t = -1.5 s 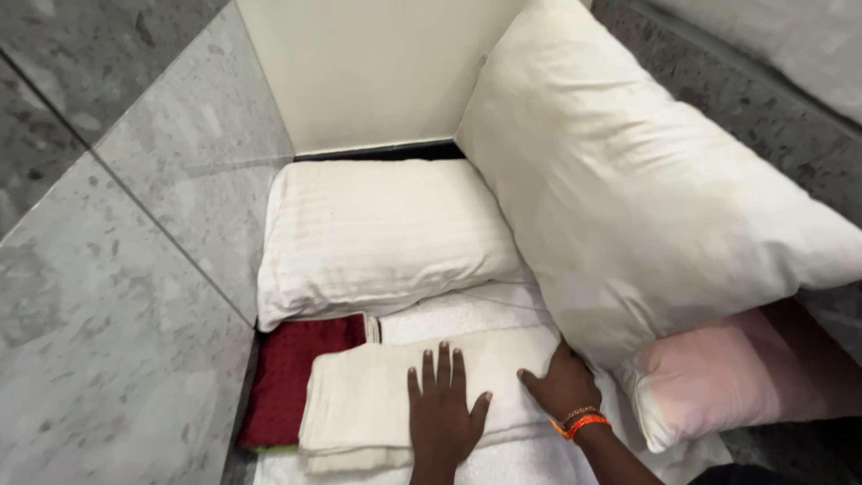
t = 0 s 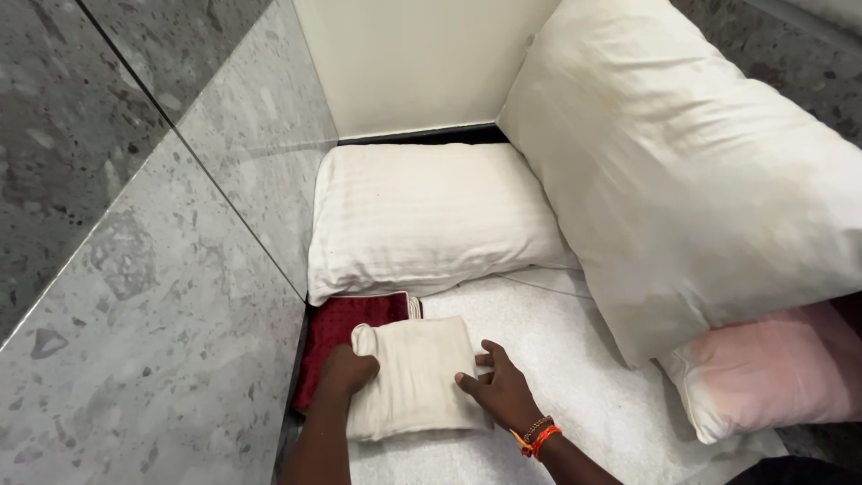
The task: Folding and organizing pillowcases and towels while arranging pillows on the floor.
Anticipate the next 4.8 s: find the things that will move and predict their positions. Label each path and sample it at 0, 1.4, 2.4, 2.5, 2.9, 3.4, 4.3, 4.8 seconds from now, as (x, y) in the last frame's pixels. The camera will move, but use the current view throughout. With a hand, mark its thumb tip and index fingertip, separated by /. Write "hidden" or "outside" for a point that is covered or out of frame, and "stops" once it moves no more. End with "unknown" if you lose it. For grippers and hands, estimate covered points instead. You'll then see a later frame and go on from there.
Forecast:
folded cream pillowcase: (415, 377) (455, 369) (488, 392) (494, 389) (480, 388) (378, 361) (365, 339) (361, 335)
left hand: (369, 367)/(360, 358) (398, 365)/(389, 371) (459, 361)/(445, 365) (457, 368)/(444, 366) (439, 359)/(447, 339) (333, 325)/(329, 311) (381, 321)/(354, 273) (386, 310)/(353, 272)
right hand: (458, 378)/(486, 344) (505, 336)/(507, 343) (525, 385)/(552, 345) (527, 369)/(556, 353) (507, 369)/(509, 356) (416, 352)/(432, 317) (388, 306)/(406, 271) (356, 327)/(381, 280)

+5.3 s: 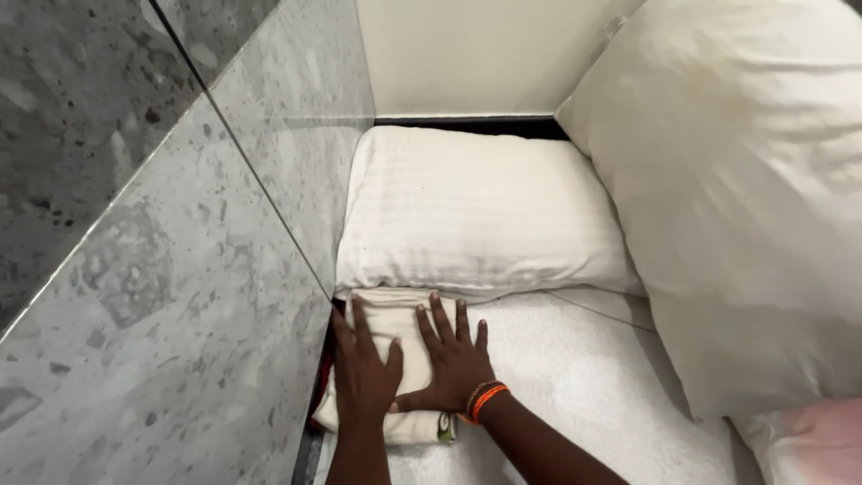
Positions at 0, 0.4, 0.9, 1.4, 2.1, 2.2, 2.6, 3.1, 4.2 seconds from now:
folded cream pillowcase: (396, 366) (388, 373) (391, 365) (396, 364) (375, 332) stops
pillow in striped white pillowcase: (477, 210) (477, 210) (477, 210) (477, 210) (477, 210) (480, 208) (471, 199) (452, 150) (496, 171)
left hand: (400, 343)/(354, 299) (386, 338)/(375, 318) (400, 344)/(369, 307) (392, 339)/(363, 310) (407, 266)/(364, 255) (401, 248)/(349, 249) (414, 218)/(400, 224) (460, 169)/(436, 170) (439, 158)/(448, 150)
right hand: (393, 411)/(423, 306) (387, 412)/(396, 334) (388, 424)/(395, 341) (413, 407)/(414, 342) (475, 330)/(511, 297) (510, 304)/(519, 303) (524, 203)/(489, 224) (550, 194)/(510, 216) (611, 293)/(614, 311)

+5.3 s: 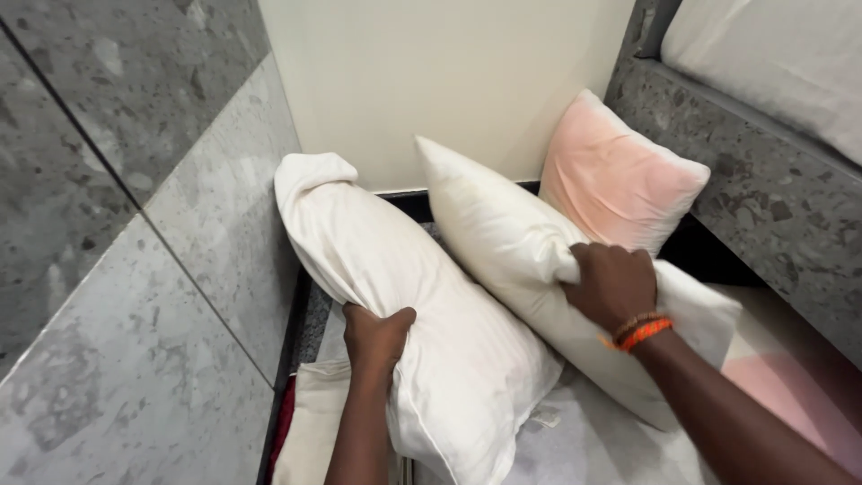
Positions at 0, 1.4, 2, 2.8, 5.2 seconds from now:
pillow in striped white pillowcase: (411, 310) (400, 335) (415, 339) (415, 367) (408, 345)
large off-white pillow: (566, 276) (418, 177) stops
square white cushion with pink patch: (788, 384) (788, 384) (788, 384) (788, 384) (622, 19)
left hand: (412, 314)/(360, 305) (407, 310)/(373, 306) (409, 316)/(369, 316) (401, 322)/(356, 321) (388, 319)/(353, 309)
right hand: (562, 283)/(571, 261) (494, 202)/(526, 169) (485, 262)/(494, 224) (641, 379)/(634, 354) (706, 41)/(720, 43)

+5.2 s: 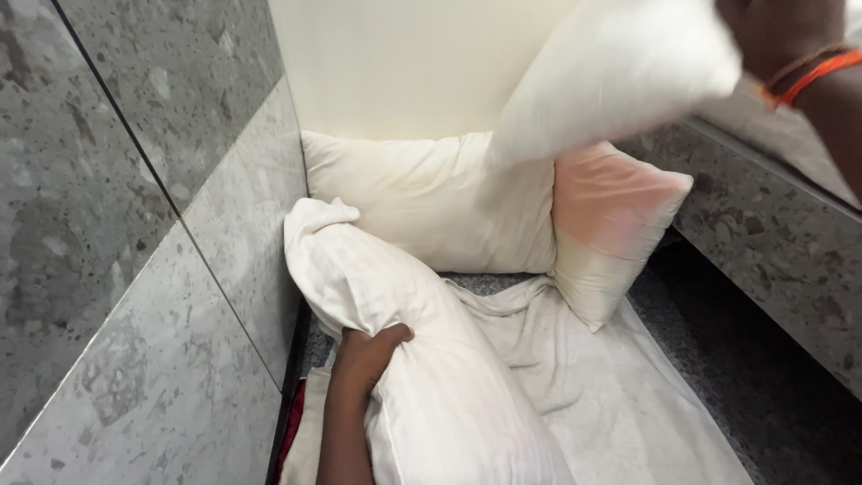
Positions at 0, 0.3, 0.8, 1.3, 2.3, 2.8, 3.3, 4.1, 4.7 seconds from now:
pillow in striped white pillowcase: (424, 361) (429, 360) (433, 362) (439, 357) (438, 357) (478, 340) (506, 389) (508, 391) (509, 372)
square white cushion with pink patch: (613, 74) (616, 145) (618, 149) (636, 103) (631, 129) (631, 129) (631, 129) (434, 287) (459, 195)
left hand: (407, 335)/(372, 327) (411, 339)/(375, 327) (413, 340)/(382, 326) (416, 339)/(395, 332) (416, 342)/(394, 339) (429, 314)/(409, 284) (450, 425)/(449, 413) (438, 437)/(438, 414) (449, 420)/(443, 374)
right hand: (686, 88)/(698, 89) (666, 158)/(678, 166) (627, 174)/(665, 168) (597, 160)/(613, 165) (569, 244)/(612, 255) (580, 369)/(569, 357) (585, 427)/(607, 391) (515, 264)/(527, 233) (564, 141)/(561, 160)

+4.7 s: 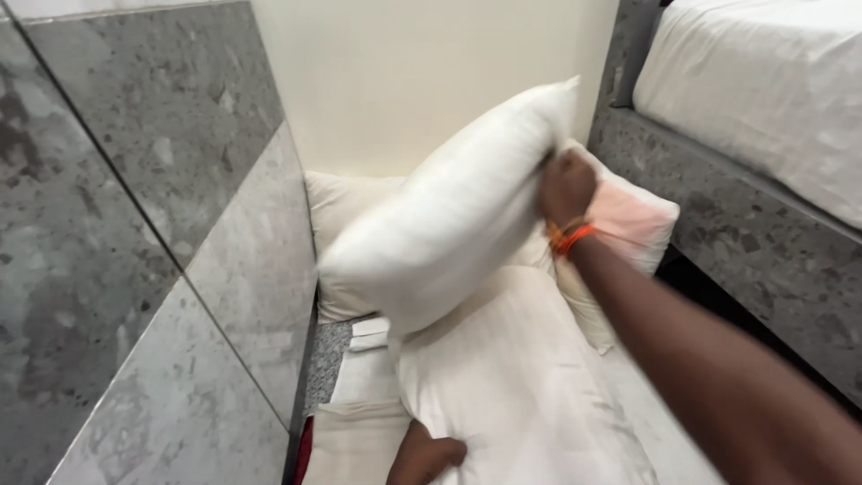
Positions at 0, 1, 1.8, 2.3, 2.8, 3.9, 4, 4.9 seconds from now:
pillow in striped white pillowcase: (512, 397) (481, 398) hidden hidden hidden (516, 422) (497, 414) (479, 392)
square white cushion with pink patch: (451, 216) (447, 198) (542, 137) (538, 158) stops
left hand: (451, 453)/(443, 402) (454, 467)/(436, 423) unknown
right hand: (555, 157)/(553, 177) (478, 240)/(499, 237) (559, 200)/(550, 208) (521, 218)/(516, 237) (503, 332)/(508, 321) (603, 448)/(615, 424) (593, 442)/(618, 423) (578, 437)/(612, 400)

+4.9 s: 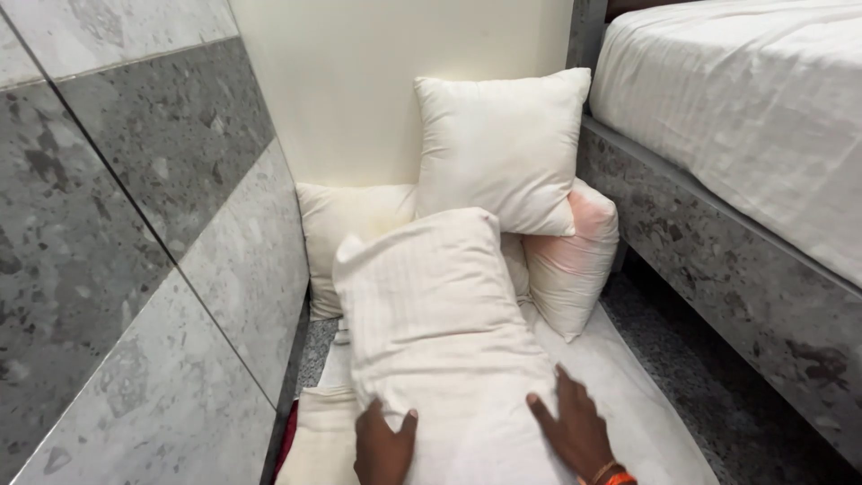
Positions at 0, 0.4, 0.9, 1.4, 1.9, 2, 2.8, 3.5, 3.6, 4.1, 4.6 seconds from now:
pillow in striped white pillowcase: (444, 357) (435, 355) (438, 370) (445, 368) (445, 375) (445, 373) (445, 378) (442, 374) (446, 374) (447, 383) (448, 386)
left hand: (412, 401)/(364, 391) (456, 425)/(439, 400) outside/(485, 483) outside/(488, 470) (469, 473)/(465, 461) (460, 476)/(450, 467) (407, 481)/outside (402, 476)/outside (409, 465)/(383, 479) (427, 451)/(408, 451) (436, 440)/(387, 455)
right hand: (530, 392)/(562, 362) (518, 422)/(535, 394) outside outside outside outside/(538, 482) (533, 471)/(567, 437) (541, 450)/(557, 414) (545, 445)/(559, 411) (555, 441)/(565, 415) (560, 438)/(573, 424)

